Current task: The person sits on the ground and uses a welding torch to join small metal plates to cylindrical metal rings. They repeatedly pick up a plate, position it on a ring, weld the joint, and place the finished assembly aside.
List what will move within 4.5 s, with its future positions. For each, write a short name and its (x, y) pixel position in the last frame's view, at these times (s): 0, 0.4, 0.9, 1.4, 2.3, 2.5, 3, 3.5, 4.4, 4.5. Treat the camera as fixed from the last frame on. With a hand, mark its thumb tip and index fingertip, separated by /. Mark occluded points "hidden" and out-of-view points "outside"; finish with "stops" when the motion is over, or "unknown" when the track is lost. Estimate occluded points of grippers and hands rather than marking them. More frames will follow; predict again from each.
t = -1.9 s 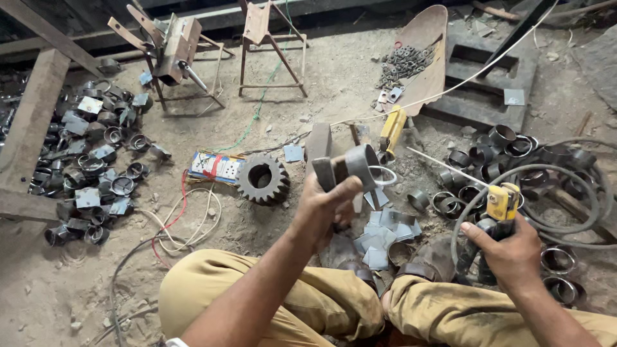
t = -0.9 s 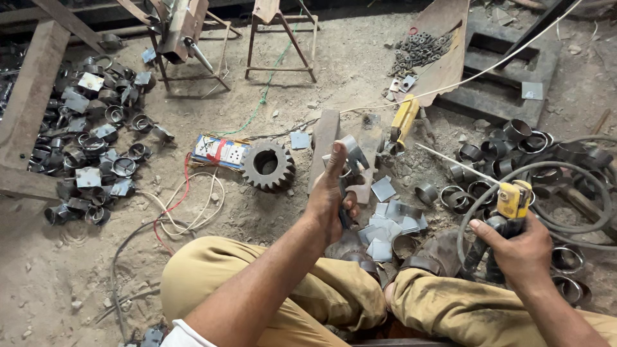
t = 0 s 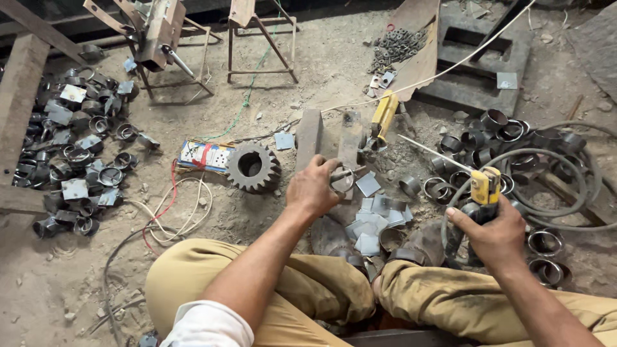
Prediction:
cylindrical metal ring: (340, 178) (345, 166) (349, 164) (348, 168) stops
small square metal plate: hidden hidden hidden hidden hidden hidden hidden hidden (350, 181) (338, 160)
short flat metal bar: (339, 175) (334, 158) (334, 157) (335, 156) (326, 163) (338, 163) hidden hidden (342, 168) (327, 153)
left hand: (334, 197)/(337, 162) (350, 180)/(335, 149) (343, 181)/(347, 153) (344, 176)/(337, 146) (338, 173)/(331, 165) (349, 173)/(343, 163) (372, 213)/(374, 205) (366, 194)/(366, 192) (348, 202)/(335, 173) (343, 177)/(331, 147)
right hand: (450, 211)/(472, 202) (451, 212)/(473, 202) (453, 213)/(470, 203) (454, 215)/(473, 204) (453, 219)/(477, 206) (453, 217)/(475, 205) (454, 213)/(476, 200) (460, 209)/(484, 183) (451, 207)/(474, 198) (450, 212)/(472, 204)

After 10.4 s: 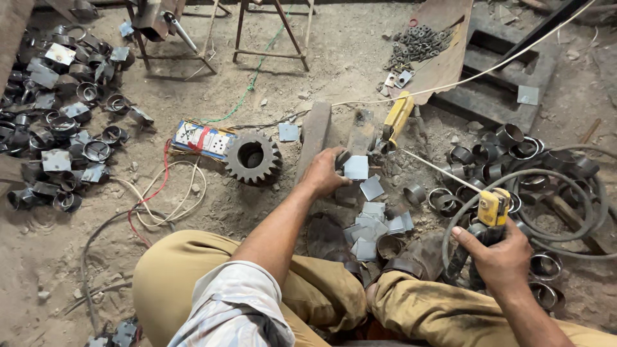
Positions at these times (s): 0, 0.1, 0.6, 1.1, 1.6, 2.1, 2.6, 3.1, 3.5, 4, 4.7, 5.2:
yellow welding electrode holder: (492, 214) (492, 213) (492, 212) (495, 211) (496, 213) (489, 219) (492, 232) (488, 243) (483, 242) stops
short flat metal bar: (341, 159) (341, 158) (329, 128) (329, 167) (339, 167) (342, 169) stops
left hand: (351, 183)/(345, 149) (352, 183)/(344, 148) (320, 147)/(328, 138) (327, 177)/(323, 164) (332, 181)/(338, 170) (336, 177)/(343, 162) (333, 178)/(341, 167) stops
right hand: (457, 231)/(476, 220) (456, 232)/(476, 221) (458, 229)/(476, 222) (459, 226)/(476, 223) (459, 229)/(478, 223) (452, 235)/(470, 226) (457, 250)/(477, 233) (456, 260)/(471, 244) (452, 261)/(466, 245) stops

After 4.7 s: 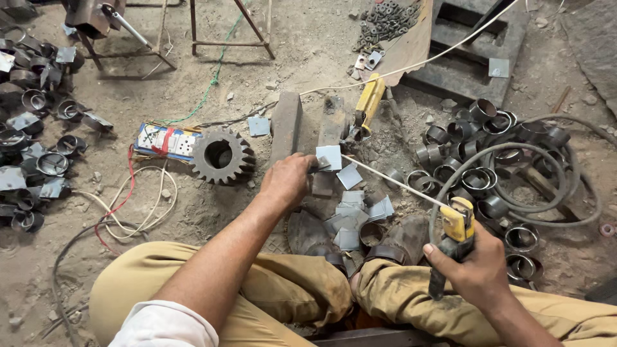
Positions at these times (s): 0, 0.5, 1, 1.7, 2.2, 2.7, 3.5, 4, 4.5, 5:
right hand: (429, 248)/(440, 231) (429, 248)/(441, 231) (427, 248)/(439, 233) (429, 247)/(441, 228) (428, 240)/(443, 229) (424, 242)/(437, 219) (428, 249)/(439, 228) (434, 242)/(447, 215) (431, 247)/(445, 232) (433, 249)/(444, 234)

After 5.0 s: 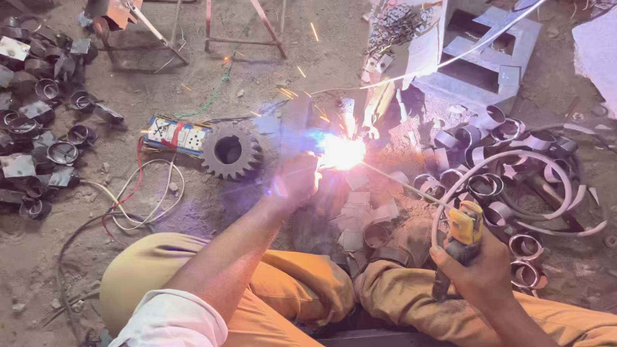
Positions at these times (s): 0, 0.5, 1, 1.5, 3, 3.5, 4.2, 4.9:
yellow welding electrode holder: (464, 229) (480, 227) (473, 228) (462, 221) (468, 221) (459, 217) (438, 218) (437, 219)
left hand: (314, 172)/(315, 166) (316, 173)/(329, 162) (312, 179)/(326, 163) (309, 178)/(327, 165) (307, 174)/(328, 163) stops
right hand: (436, 251)/(447, 237) (446, 243)/(462, 234) (438, 245)/(455, 237) (427, 241)/(447, 228) (431, 238)/(454, 226) (425, 238)/(444, 221) (407, 240)/(420, 215) (406, 240)/(423, 219)

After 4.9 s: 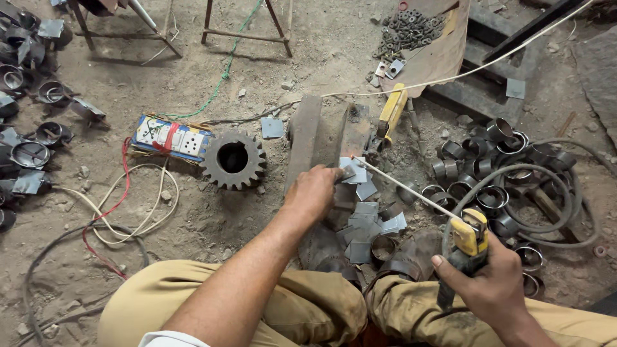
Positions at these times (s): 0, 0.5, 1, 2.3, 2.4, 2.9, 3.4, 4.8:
yellow welding electrode holder: (469, 239) (473, 239) (475, 241) (471, 238) (486, 238) (472, 240) (472, 240) (482, 247)
short flat metal bar: (345, 173) (345, 173) hidden hidden (340, 172) (345, 174) hidden (327, 174)
left hand: (325, 186)/(345, 172) (326, 185)/(346, 174) (331, 188)/(347, 175) (333, 181)/(336, 178) (328, 182)/(339, 176) (329, 184)/(344, 175) (332, 185)/(331, 184) (329, 200)/(331, 186)
right hand: (437, 260)/(452, 239) (439, 260)/(455, 243) (441, 260)/(460, 246) (439, 254)/(459, 227) (448, 256)/(463, 243) (439, 260)/(455, 238) (441, 260)/(456, 240) (447, 264)/(465, 251)

